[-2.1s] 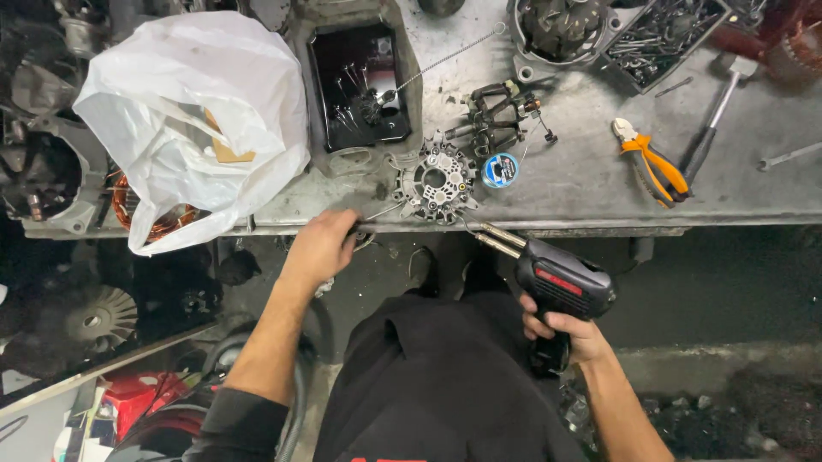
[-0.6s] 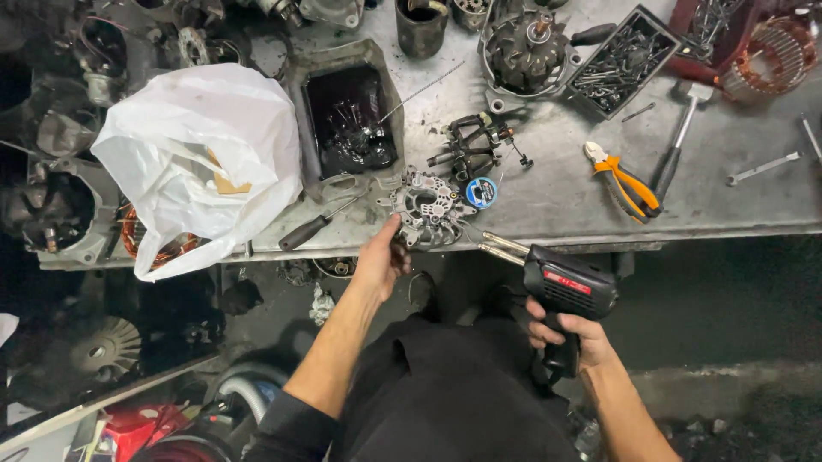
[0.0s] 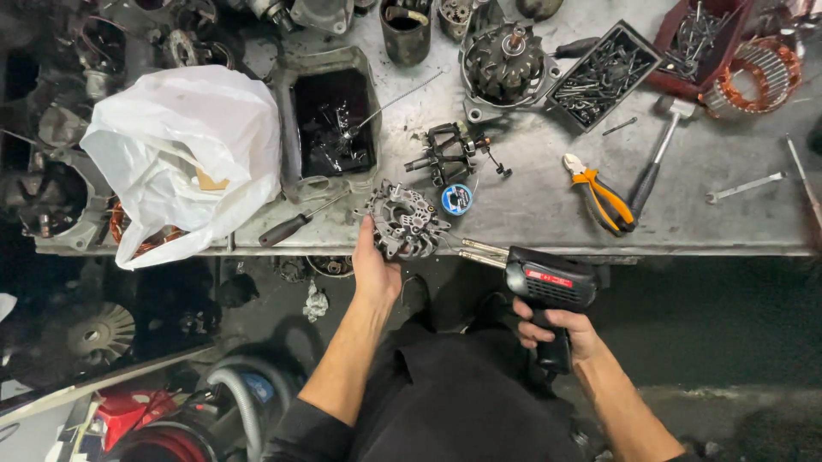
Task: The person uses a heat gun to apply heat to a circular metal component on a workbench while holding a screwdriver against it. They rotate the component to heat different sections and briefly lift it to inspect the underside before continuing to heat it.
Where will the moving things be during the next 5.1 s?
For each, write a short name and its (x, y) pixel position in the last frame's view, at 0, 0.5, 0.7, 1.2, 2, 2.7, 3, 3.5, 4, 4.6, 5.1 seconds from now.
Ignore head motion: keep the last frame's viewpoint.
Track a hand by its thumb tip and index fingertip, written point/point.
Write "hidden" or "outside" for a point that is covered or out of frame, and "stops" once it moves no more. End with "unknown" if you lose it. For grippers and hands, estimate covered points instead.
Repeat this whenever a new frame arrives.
black soldering gun with red label: (548, 278) (553, 274) (561, 283) (608, 310) (697, 302) (750, 338) (755, 339) (755, 341) (758, 338) (746, 339) (745, 352)
round silver alternator housing: (406, 221) (407, 223) (410, 228) (419, 212) (523, 159) (615, 177) (633, 180) (621, 183) (617, 186) (591, 195) (583, 215)
left hand: (366, 218)/(385, 206) (369, 227)/(386, 216) (375, 228)/(392, 219) (379, 222)/(394, 212) (471, 186)/(479, 188) (554, 167)/(570, 178) (566, 160)/(593, 173) (564, 161)/(585, 175) (564, 162)/(584, 175) (544, 169)/(565, 179) (539, 184)/(558, 193)
right hand: (553, 317)/(522, 297) (560, 312)/(528, 295) (569, 322)/(534, 299) (610, 361)/(563, 318) (699, 356)/(653, 332) (752, 391)/(704, 367) (756, 393)/(702, 359) (753, 393)/(701, 360) (759, 390)/(700, 346) (746, 390)/(686, 335) (745, 401)/(686, 346)

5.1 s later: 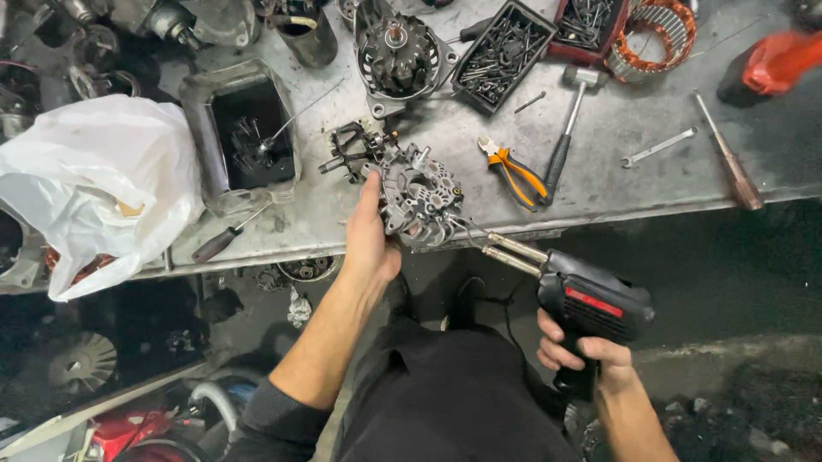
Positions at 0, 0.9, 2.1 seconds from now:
black soldering gun with red label: (592, 298) (555, 348) (574, 341)
round silver alternator housing: (416, 196) (426, 203) (429, 208)
left hand: (372, 175)/(397, 179) (380, 179)/(403, 181) (383, 187)/(408, 187)
right hand: (589, 346)/(548, 302) (524, 373)/(538, 294) (536, 381)/(536, 344)

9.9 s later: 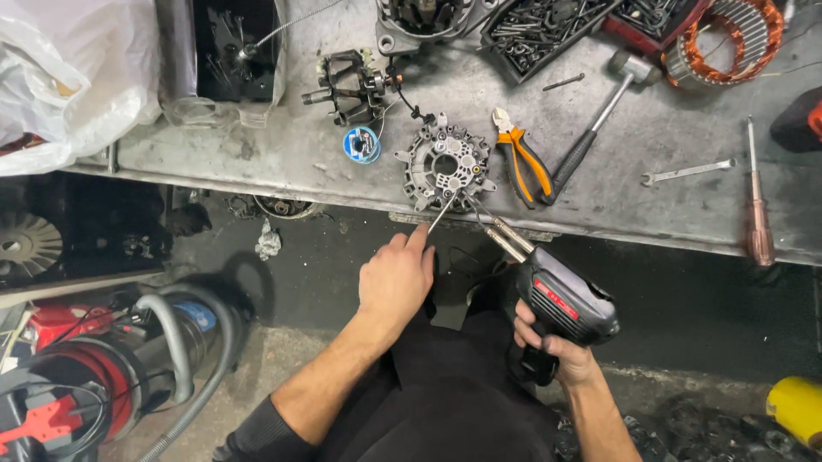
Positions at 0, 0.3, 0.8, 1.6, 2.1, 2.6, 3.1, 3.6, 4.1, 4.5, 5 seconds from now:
black soldering gun with red label: (565, 296) (564, 293) (567, 288) (570, 289) (576, 285) (577, 282) (574, 277) (574, 270) (575, 264) stops
black-handled screwdriver: (425, 237) (417, 232) (413, 221) (415, 219) (417, 219) (420, 219) (426, 259) (430, 257) (428, 255) stops
left hand: (431, 252)/(423, 227) (414, 249)/(416, 222) (399, 239)/(412, 212) (400, 234)/(410, 218) (406, 233)/(408, 220) (408, 236)/(410, 222) (427, 276)/(418, 263) (440, 268)/(429, 252) (439, 268)/(425, 249) (440, 267)/(426, 257) (438, 258)/(423, 241)
right hand: (550, 348)/(530, 291) (551, 344)/(528, 292) (555, 339)/(530, 291) (558, 341)/(525, 272) (567, 333)/(536, 285) (574, 331)/(543, 281) (576, 323)/(539, 279) (581, 313)/(536, 275) (587, 308)/(537, 271) stops

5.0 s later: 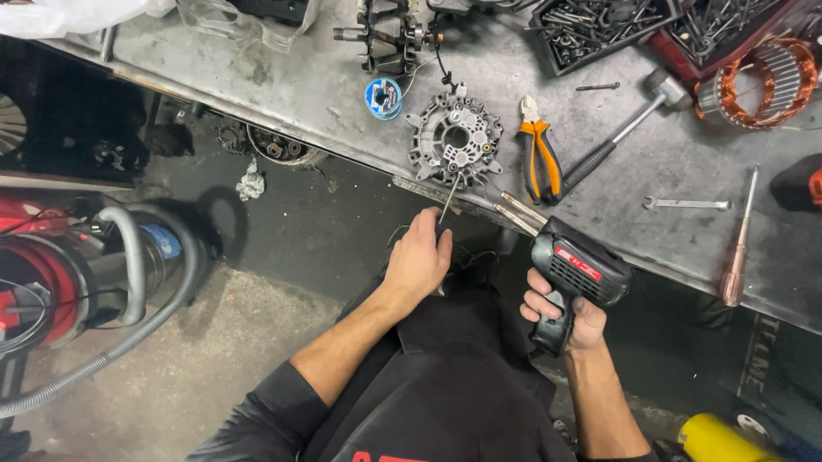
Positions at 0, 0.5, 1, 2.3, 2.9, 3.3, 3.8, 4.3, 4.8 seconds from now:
round silver alternator housing: (456, 139) (459, 136) (464, 131) (465, 126) (470, 123) stops
black-handled screwdriver: (439, 223) (427, 200) (421, 191) (409, 182) (419, 173) (418, 174) (436, 176) (443, 173) (443, 171)
left hand: (449, 232)/(437, 212) (428, 218)/(426, 190) (408, 208)/(421, 178) (405, 187)/(419, 135) (408, 175)/(440, 129) (407, 175)/(435, 127) (443, 185)/(428, 175) (445, 177)/(445, 163) (451, 176)/(451, 167)
right hand: (584, 306)/(540, 262) (586, 302)/(542, 259) (584, 299)/(540, 255) (571, 305)/(539, 256) (562, 305)/(543, 257) (564, 304)/(542, 257) (561, 310)/(540, 275) (552, 304)/(535, 259) (552, 305)/(536, 264)

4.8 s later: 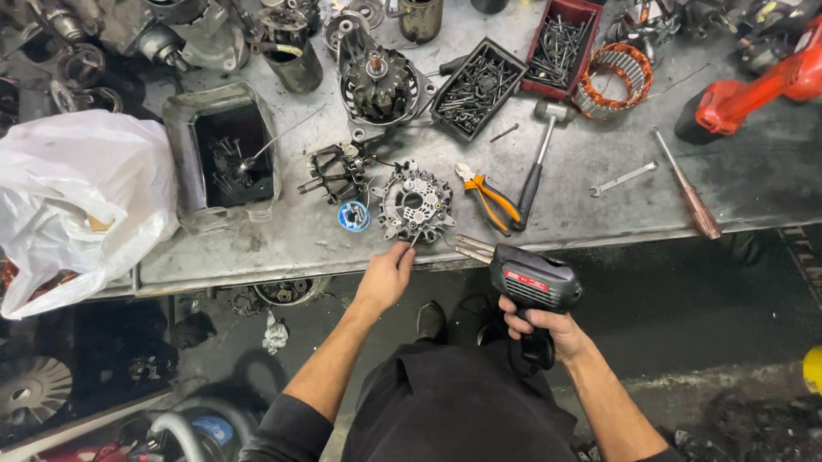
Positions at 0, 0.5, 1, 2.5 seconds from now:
left hand: (413, 253)/(410, 247) (414, 255)/(404, 258) (417, 258)/(405, 264) (416, 262)/(409, 266)

